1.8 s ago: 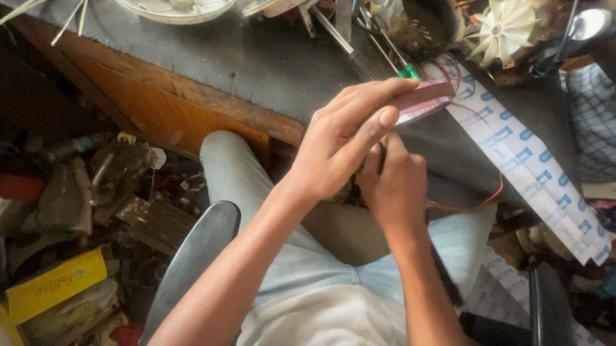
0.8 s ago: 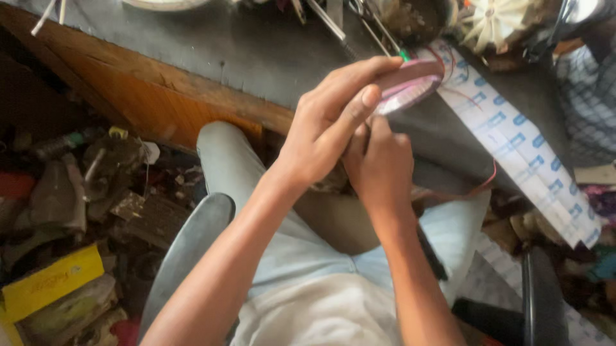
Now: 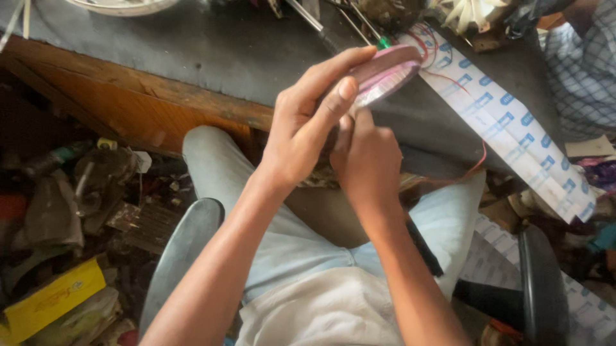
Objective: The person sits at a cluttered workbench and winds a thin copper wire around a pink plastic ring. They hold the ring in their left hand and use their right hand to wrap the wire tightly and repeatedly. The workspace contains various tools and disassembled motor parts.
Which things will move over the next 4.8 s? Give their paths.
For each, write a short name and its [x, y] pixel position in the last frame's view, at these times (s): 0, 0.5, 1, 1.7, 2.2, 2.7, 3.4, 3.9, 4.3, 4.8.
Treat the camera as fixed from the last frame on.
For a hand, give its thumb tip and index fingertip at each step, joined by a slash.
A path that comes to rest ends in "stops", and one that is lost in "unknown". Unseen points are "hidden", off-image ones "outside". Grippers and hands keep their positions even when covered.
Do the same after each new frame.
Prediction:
long dark metal file: [412, 229] [410, 221] [416, 235] [417, 229] [418, 221] [422, 210] [418, 219] [416, 216] [420, 222] [420, 215]
left hand: [351, 90]/[363, 63] [357, 93]/[367, 62] [353, 92]/[368, 63] [354, 91]/[368, 64] [348, 85]/[363, 56] [357, 93]/[372, 65] [347, 79]/[364, 53] [352, 88]/[367, 60] [342, 85]/[359, 50] [348, 83]/[359, 52]
right hand: [344, 116]/[348, 121] [331, 121]/[344, 115] [337, 127]/[344, 114] [343, 124]/[347, 131] [342, 120]/[347, 119] [337, 119]/[348, 118] [340, 112]/[347, 116] [340, 112]/[346, 113] [343, 114]/[344, 116] [343, 110]/[347, 105]

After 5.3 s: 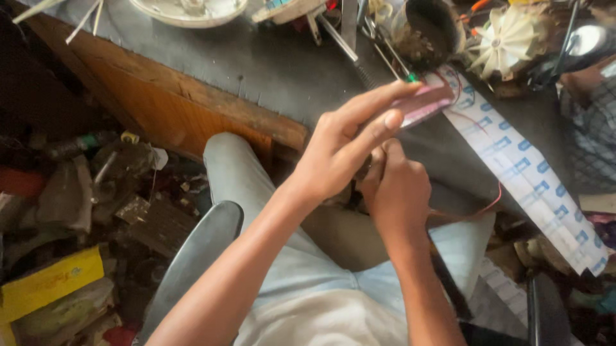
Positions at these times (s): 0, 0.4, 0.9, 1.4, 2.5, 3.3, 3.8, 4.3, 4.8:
pink-edged metal rotor ring: [412, 106] [410, 110] [409, 105] [412, 108] [410, 109] [410, 94] [399, 88] [401, 79] [382, 115]
long dark metal file: [436, 261] [437, 245] [430, 266] [434, 253] [448, 251] [426, 178] [426, 189] [425, 199] [446, 214]
left hand: [397, 117]/[410, 85] [396, 126]/[411, 94] [400, 117]/[412, 83] [397, 119]/[408, 89] [401, 125]/[416, 87] [396, 109]/[404, 86] [395, 91]/[385, 83] [385, 86]/[377, 74] [384, 114]/[356, 78]
right hand: [373, 148]/[377, 139] [370, 139]/[381, 141] [369, 149]/[377, 147] [379, 142]/[383, 138] [384, 144]/[387, 146] [419, 167]/[417, 177] [410, 217]/[410, 218] [419, 191]/[415, 193] [435, 208]/[429, 210]

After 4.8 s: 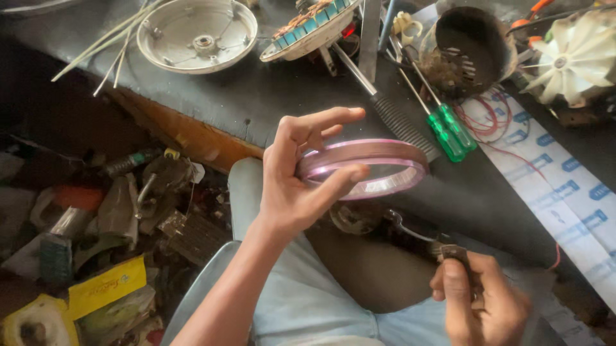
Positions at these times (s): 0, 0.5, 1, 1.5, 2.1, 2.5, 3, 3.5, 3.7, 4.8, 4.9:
pink-edged metal rotor ring: [364, 168] [398, 169] [432, 194] [418, 177] [438, 195] [426, 179] [428, 180] [427, 174] [424, 176] [419, 181] [426, 177]
long dark metal file: [464, 271] [431, 275] [450, 225] [495, 330] [482, 330] [473, 326] [471, 335] [477, 315] [482, 314] [487, 325] [482, 313]
left hand: [365, 168]/[334, 126] [399, 169]/[391, 119] [463, 191]/[508, 170] [412, 186]/[443, 151] [460, 225]/[493, 181] [430, 186]/[466, 149] [433, 192]/[471, 150] [425, 182]/[459, 145] [426, 186]/[465, 150] [429, 187]/[466, 147] [429, 188]/[464, 153]
right hand: [449, 264]/[445, 262] [420, 269]/[414, 260] [435, 205]/[444, 206] [414, 201]/[425, 206] [406, 201]/[423, 200] [412, 199]/[418, 204] [409, 199]/[419, 201] [410, 195]/[420, 201] [411, 195]/[421, 196] [412, 199]/[425, 201] [410, 191]/[425, 186]

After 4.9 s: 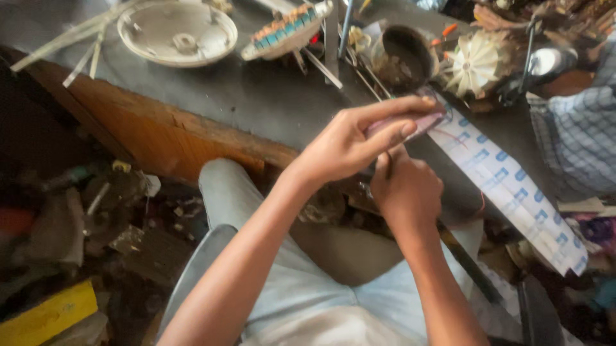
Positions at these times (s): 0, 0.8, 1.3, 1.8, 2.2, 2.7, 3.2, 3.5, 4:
long dark metal file: [444, 235] [445, 235] [440, 249] [438, 253] [440, 243] [437, 247] [442, 232] [447, 240] [444, 250]
left hand: [408, 130]/[425, 108] [410, 131]/[423, 109] [411, 129]/[428, 101] [407, 124]/[422, 103] [405, 122]/[423, 94] [404, 119]/[419, 99] [394, 118]/[409, 94] [390, 125]/[405, 99] [406, 139]/[418, 105]
right hand: [383, 152]/[391, 150] [383, 154]/[391, 149] [380, 159]/[386, 161] [380, 156]/[384, 156] [379, 151]/[382, 156] [377, 154]/[381, 157] [377, 146]/[384, 150] [382, 147]/[388, 154] [383, 160]/[386, 144]

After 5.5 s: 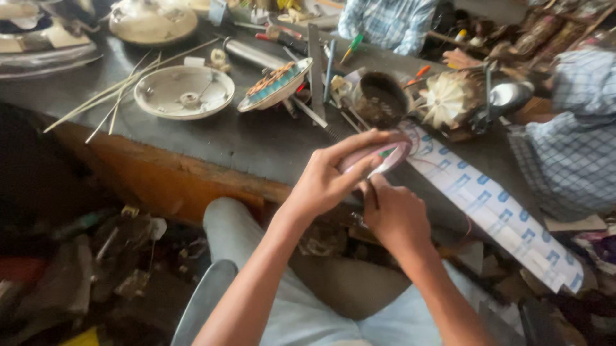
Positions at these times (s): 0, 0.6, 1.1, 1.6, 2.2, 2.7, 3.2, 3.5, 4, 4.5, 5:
pink-edged metal rotor ring: [373, 159] [372, 159] [369, 159] [367, 162] [370, 158] [367, 160] [367, 156] [367, 157] [364, 156] [367, 161] [357, 162]
long dark metal file: [373, 194] [370, 193] [375, 198] [372, 197] [372, 194] [370, 197] [427, 273] [428, 259] [423, 262] [430, 260] [398, 234]
left hand: [378, 162]/[381, 136] [372, 164]/[378, 138] [372, 164]/[378, 139] [370, 161]/[378, 136] [372, 161]/[378, 136] [375, 165]/[380, 136] [377, 163]/[382, 135] [374, 159]/[377, 135] [368, 161]/[374, 135] [373, 163]/[377, 141] [353, 162]/[353, 150]
right hand: [365, 184]/[374, 188] [363, 185]/[372, 187] [363, 186]/[373, 191] [363, 187]/[374, 191] [364, 184]/[372, 190] [360, 187]/[370, 187] [362, 185]/[368, 187] [361, 185]/[369, 190] [358, 179]/[365, 183] [361, 187]/[371, 192] [384, 221]/[388, 228]

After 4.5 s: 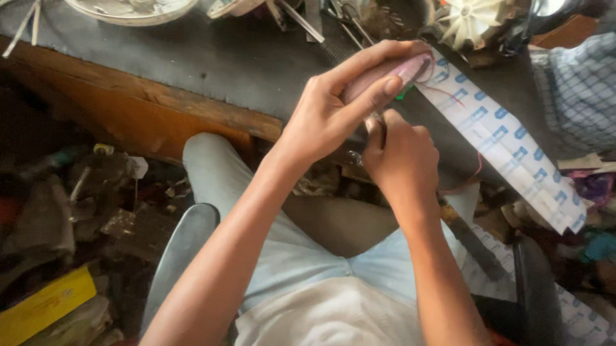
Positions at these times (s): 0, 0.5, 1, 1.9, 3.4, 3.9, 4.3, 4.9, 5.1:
pink-edged metal rotor ring: [387, 82] [373, 84] [376, 72] [371, 71] [367, 99] [383, 139] [392, 103] [387, 130] [387, 125]
long dark metal file: [444, 207] [407, 177] [339, 219] hidden [370, 220] [374, 221] [371, 218] [366, 220] [361, 223]
left hand: [396, 84]/[403, 52] [368, 83]/[369, 67] [375, 79]/[361, 63] [358, 68]/[354, 84] [363, 87]/[352, 54] [385, 112]/[366, 104] [346, 78]/[343, 62] [312, 74]/[337, 50] [309, 70]/[335, 53]
right hand: [370, 121]/[381, 128] [393, 163]/[397, 170] [327, 213]/[330, 210] [310, 232]/[312, 223] [354, 216]/[355, 204] [356, 215]/[358, 204] [356, 214]/[361, 203] [353, 218]/[358, 205] [346, 222]/[351, 210]

